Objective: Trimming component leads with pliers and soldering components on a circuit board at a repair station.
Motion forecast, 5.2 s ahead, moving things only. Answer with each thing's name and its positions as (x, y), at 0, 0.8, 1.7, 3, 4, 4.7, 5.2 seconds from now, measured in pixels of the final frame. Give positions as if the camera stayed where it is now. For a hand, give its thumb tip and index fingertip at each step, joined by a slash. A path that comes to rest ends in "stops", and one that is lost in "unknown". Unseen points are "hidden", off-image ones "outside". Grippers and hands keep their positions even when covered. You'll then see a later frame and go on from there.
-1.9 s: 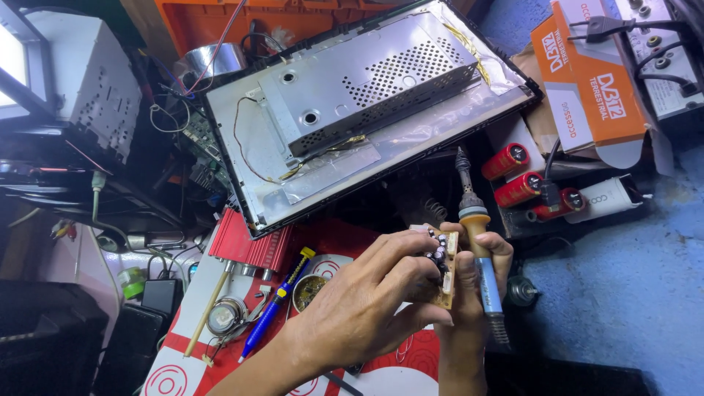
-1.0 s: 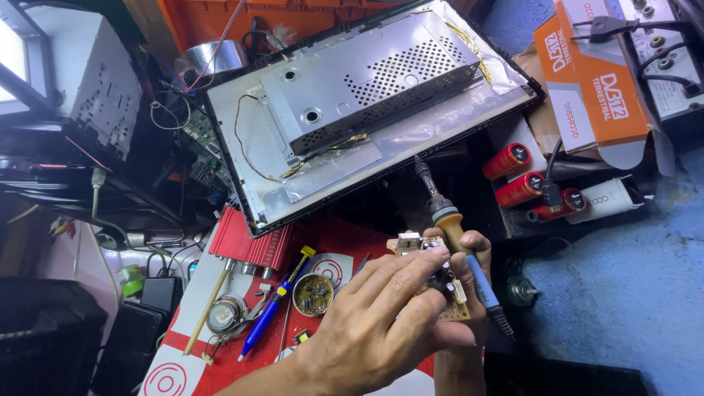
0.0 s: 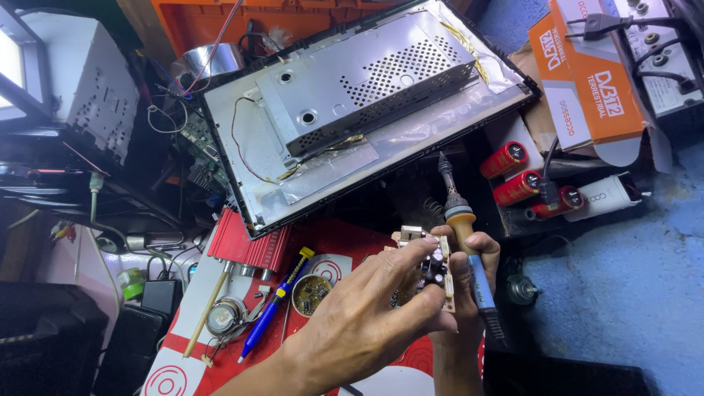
green and tan circuit board: (431, 271) (432, 270) (403, 253) (440, 266) (404, 247) (388, 246) (357, 224)
soldering iron with blue and orange handle: (462, 223) (466, 226) (479, 234) (457, 226) (480, 242) (463, 244) (489, 246)
left hand: (455, 316)/(429, 295) (454, 321)/(430, 282) (403, 245)/(401, 246) (429, 314)/(424, 255) (377, 271)/(393, 246) (379, 234)/(394, 236) (347, 201)/(350, 218)
right hand: (461, 259)/(470, 244) (464, 261)/(474, 244) (411, 281)/(459, 259) (461, 290)/(465, 259) (434, 276)/(472, 274) (414, 274)/(453, 275) (496, 276)/(502, 256)

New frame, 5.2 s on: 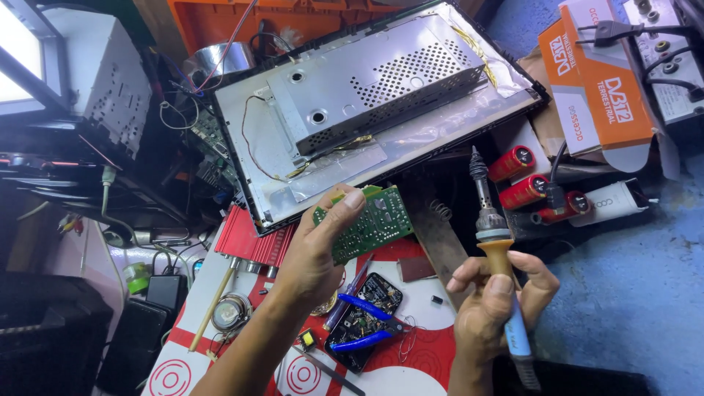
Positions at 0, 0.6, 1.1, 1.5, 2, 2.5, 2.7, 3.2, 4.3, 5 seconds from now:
green and tan circuit board: (366, 223) (359, 218) (357, 217) (356, 218) (358, 220) (352, 210) (354, 211) (354, 215) (357, 221) (359, 222)
soldering iron with blue and orange handle: (496, 249) (509, 271) (514, 291) (499, 294) (493, 293) (475, 280) (477, 280) (473, 285) (491, 290) (492, 289)
left hand: (357, 200)/(359, 217) (347, 190)/(348, 212) (346, 188)/(347, 214) (347, 190)/(349, 214) (357, 197)/(359, 217) (343, 182)/(364, 176) (346, 183)/(352, 173) (347, 183)/(361, 199) (358, 190)/(355, 214) (360, 191)/(379, 208)
right hand: (503, 279)/(508, 259) (553, 303)/(534, 282) (575, 323)/(538, 298) (563, 321)/(523, 299) (552, 314)/(515, 295) (494, 286)/(492, 278) (494, 283)/(491, 279) (491, 286)/(488, 285) (514, 291)/(505, 296) (517, 288)/(504, 297)

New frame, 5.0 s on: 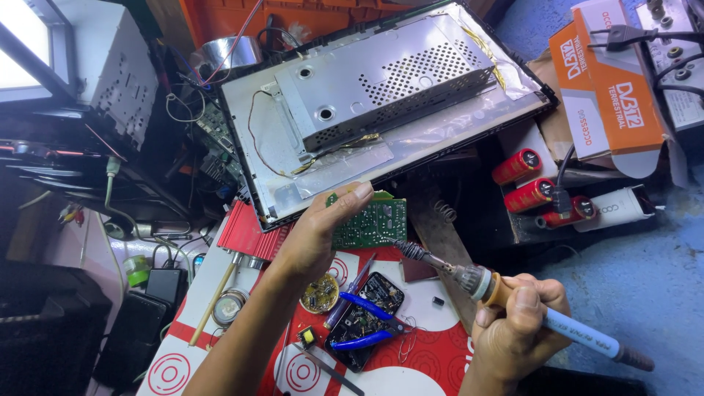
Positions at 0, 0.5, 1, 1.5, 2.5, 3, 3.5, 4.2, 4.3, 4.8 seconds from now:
soldering iron with blue and orange handle: (497, 291) (492, 278) (492, 273) (490, 272) (489, 272) (493, 267) (494, 282) stops
left hand: (367, 190)/(386, 207) (364, 190)/(382, 189) (364, 188)/(370, 180) (366, 187)/(384, 199) (365, 186)/(383, 199) (367, 188)/(363, 216) (361, 188)/(371, 193) (360, 184)/(349, 214) stops
right hand: (522, 291)/(509, 300) (517, 274)/(501, 289) (515, 263)/(502, 283) (514, 264)/(497, 281) (513, 265)/(497, 282) (513, 260)/(500, 266) (508, 294)/(510, 278) stops

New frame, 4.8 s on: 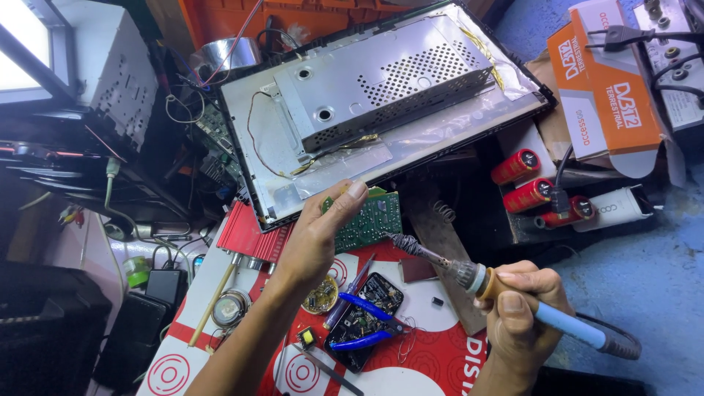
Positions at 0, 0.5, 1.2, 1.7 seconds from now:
soldering iron with blue and orange handle: (491, 285) (494, 286) (485, 289) (467, 291)
right hand: (509, 295)/(506, 283) (511, 298)/(508, 283) (497, 300)/(501, 286) (469, 306)/(483, 295)

